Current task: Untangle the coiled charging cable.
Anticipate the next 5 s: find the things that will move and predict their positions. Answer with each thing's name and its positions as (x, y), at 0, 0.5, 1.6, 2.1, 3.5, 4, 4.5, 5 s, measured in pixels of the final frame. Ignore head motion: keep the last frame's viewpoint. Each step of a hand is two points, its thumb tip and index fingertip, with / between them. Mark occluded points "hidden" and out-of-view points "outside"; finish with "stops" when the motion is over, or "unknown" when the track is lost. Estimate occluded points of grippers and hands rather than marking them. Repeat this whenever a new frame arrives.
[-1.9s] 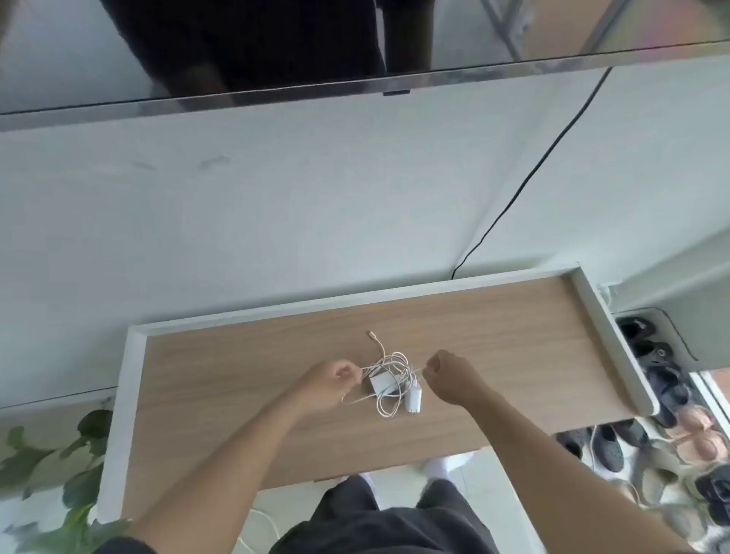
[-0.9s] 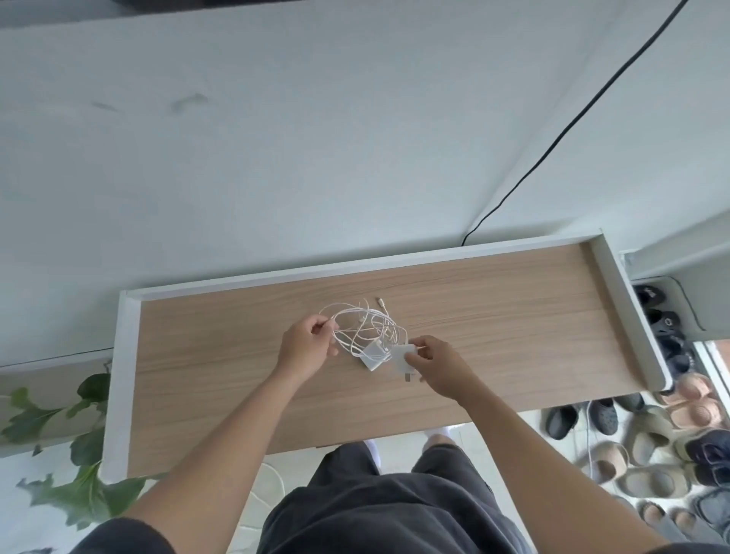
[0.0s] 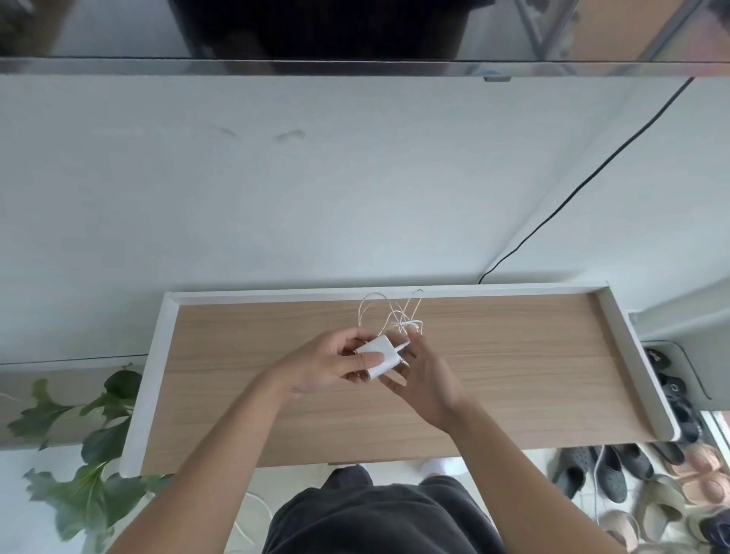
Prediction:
larger white charger with long cable: (380, 355) (354, 361) (355, 397) (361, 374) (361, 393) (295, 421) (375, 359) (287, 413)
smaller white charger with cable: (405, 318) (412, 310) (388, 359) (402, 353) (371, 348) (402, 336) (413, 344) (431, 348)
left hand: (379, 356)/(384, 342) (345, 365)/(362, 346) (355, 401)/(356, 398) (338, 379)/(347, 389) (347, 403)/(343, 420) (317, 389)/(311, 400) (369, 368)/(359, 383) (327, 393)/(315, 406)
right hand: (405, 330)/(385, 336) (406, 313)/(391, 313) (369, 381)/(370, 375) (397, 357)/(406, 345) (389, 359)/(378, 356) (394, 347)/(398, 341) (384, 344)/(382, 335) (427, 337)/(432, 319)

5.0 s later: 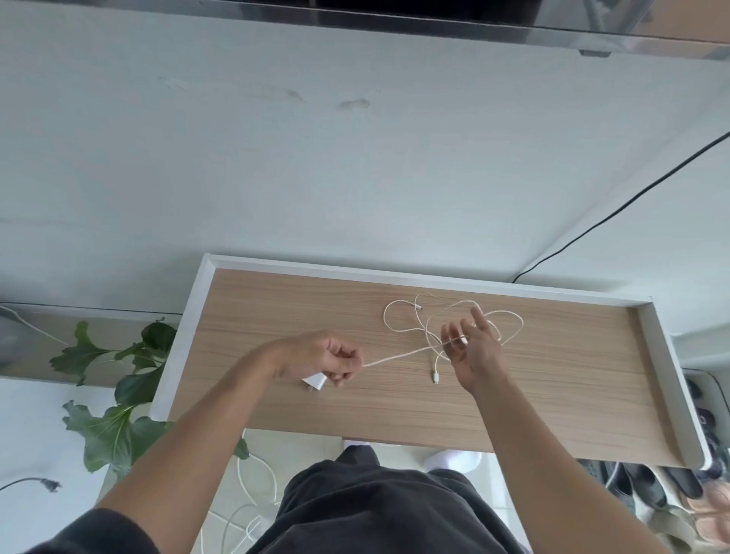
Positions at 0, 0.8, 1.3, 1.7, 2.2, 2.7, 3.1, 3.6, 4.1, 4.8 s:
larger white charger with long cable: (316, 380) (332, 334) (316, 374) (321, 383) (318, 371) (317, 371) (317, 371) (314, 370) (316, 379) (325, 372)
smaller white charger with cable: (460, 339) (432, 337) (464, 344) (456, 327) (443, 321) (434, 342) (447, 341) (431, 341) (437, 342) (438, 343)
left hand: (357, 366)/(345, 376) (418, 349)/(397, 366) (354, 322)/(324, 330) (378, 326)/(384, 326) (424, 335)/(411, 361) (355, 305)/(332, 324) (313, 288)/(310, 309) (411, 341)/(407, 359) (386, 344)/(375, 365) (386, 309)/(379, 331)
right hand: (458, 328)/(465, 310) (429, 326)/(435, 310) (481, 331)/(495, 312) (464, 334)/(462, 318) (437, 334)/(438, 327) (457, 320)/(474, 311) (474, 315)/(492, 310) (440, 316)/(450, 315) (462, 330)/(466, 325) (474, 323)/(467, 323)

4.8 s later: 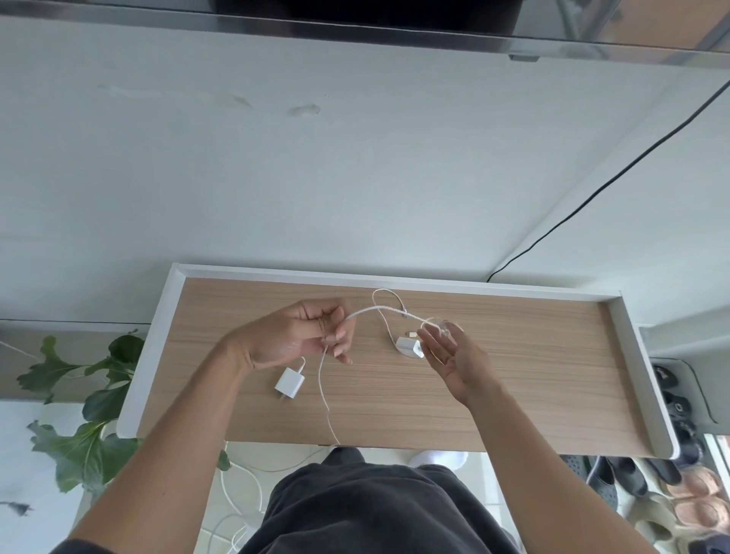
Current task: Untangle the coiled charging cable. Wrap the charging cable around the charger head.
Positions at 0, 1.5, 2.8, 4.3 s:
smaller white charger with cable: (409, 346) (422, 342) (434, 351) (441, 346)
left hand: (345, 317)/(337, 340) (338, 361)/(333, 382) (303, 264)/(305, 281) (430, 365)/(430, 338)
right hand: (444, 325)/(438, 325) (456, 330)/(455, 328) (504, 334)/(480, 339) (513, 336)/(500, 334)

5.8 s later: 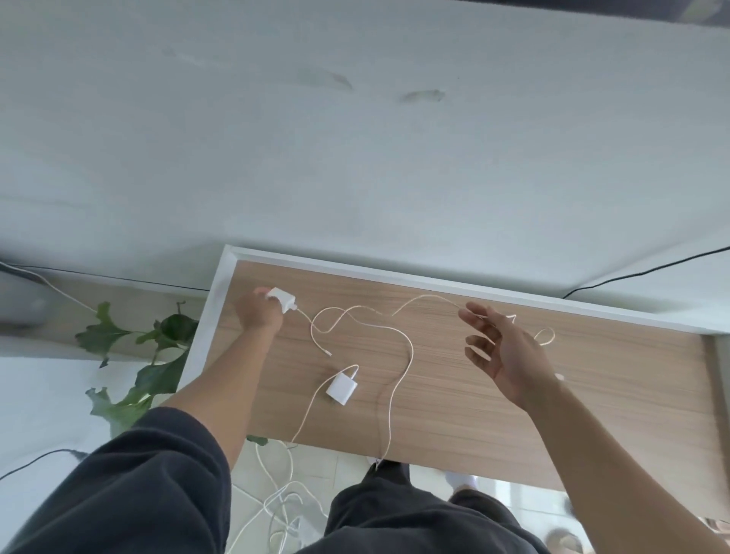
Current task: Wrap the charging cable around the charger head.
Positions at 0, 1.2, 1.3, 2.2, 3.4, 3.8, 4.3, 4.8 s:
larger white charger with long cable: (341, 388) (341, 388) (341, 388) (341, 388) (343, 384) (361, 391) (315, 338) (302, 347)
smaller white charger with cable: (281, 300) (290, 307) (296, 309) (319, 306) (293, 305) stops
left hand: (269, 303)/(272, 296) (402, 300)/(396, 297) (415, 305)/(411, 302) (449, 312)/(454, 292) (353, 398)/(334, 384) (357, 398)/(362, 390) (306, 343)/(319, 340) (294, 349)/(310, 355)
right hand: (486, 312)/(467, 307) (621, 323)/(607, 320) (647, 326)/(625, 326) (643, 354)/(627, 348) (407, 352)/(419, 341) (409, 383)/(367, 377) (388, 369)/(385, 378) (374, 369)/(383, 393)

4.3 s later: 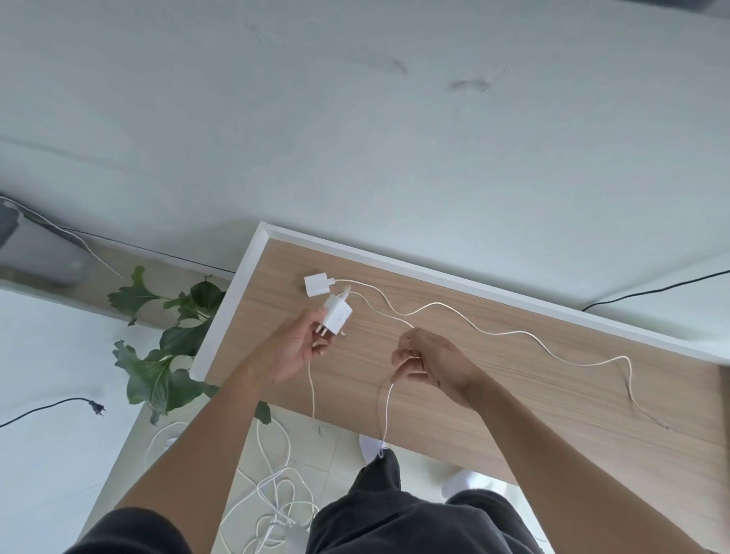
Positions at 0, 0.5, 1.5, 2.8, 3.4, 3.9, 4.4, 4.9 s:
larger white charger with long cable: (335, 314) (323, 318) (321, 342) (307, 340) (322, 348) (305, 336) (297, 329) (307, 338)
left hand: (330, 311)/(340, 315) (317, 317)/(330, 326) (319, 342)/(317, 318) (405, 317)/(403, 293) (352, 270)/(361, 286) (481, 326)/(482, 345) (399, 274)/(416, 279) (622, 365)/(609, 366)
right hand: (404, 346)/(400, 354) (391, 343)/(397, 366) (400, 348)/(395, 367) (427, 321)/(420, 334) (498, 336)/(499, 355) (494, 344)/(495, 359) (607, 380)/(601, 393) (686, 406)/(680, 414)

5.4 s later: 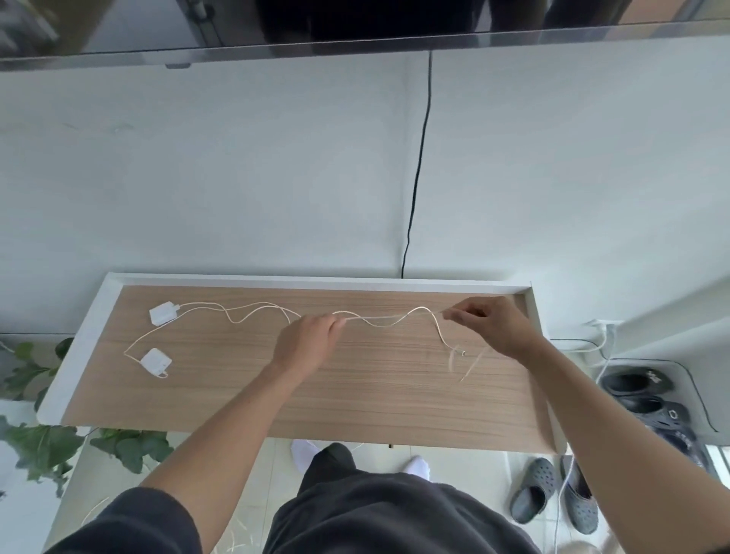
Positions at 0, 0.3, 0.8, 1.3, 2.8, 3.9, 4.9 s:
larger white charger with long cable: (155, 362) (162, 361) (168, 360) (168, 357) (158, 364) (147, 323) (166, 302)
left hand: (342, 317)/(328, 335) (301, 305)/(307, 335) (395, 351)/(385, 377) (443, 374)/(447, 380) (138, 378)/(161, 347) (135, 329)/(153, 314) (149, 303)/(170, 301)
right hand: (446, 309)/(448, 318) (484, 319)/(492, 330) (505, 309)/(496, 328) (504, 333)/(497, 339) (195, 350)/(194, 347) (165, 303)/(153, 302) (178, 324)/(169, 338)

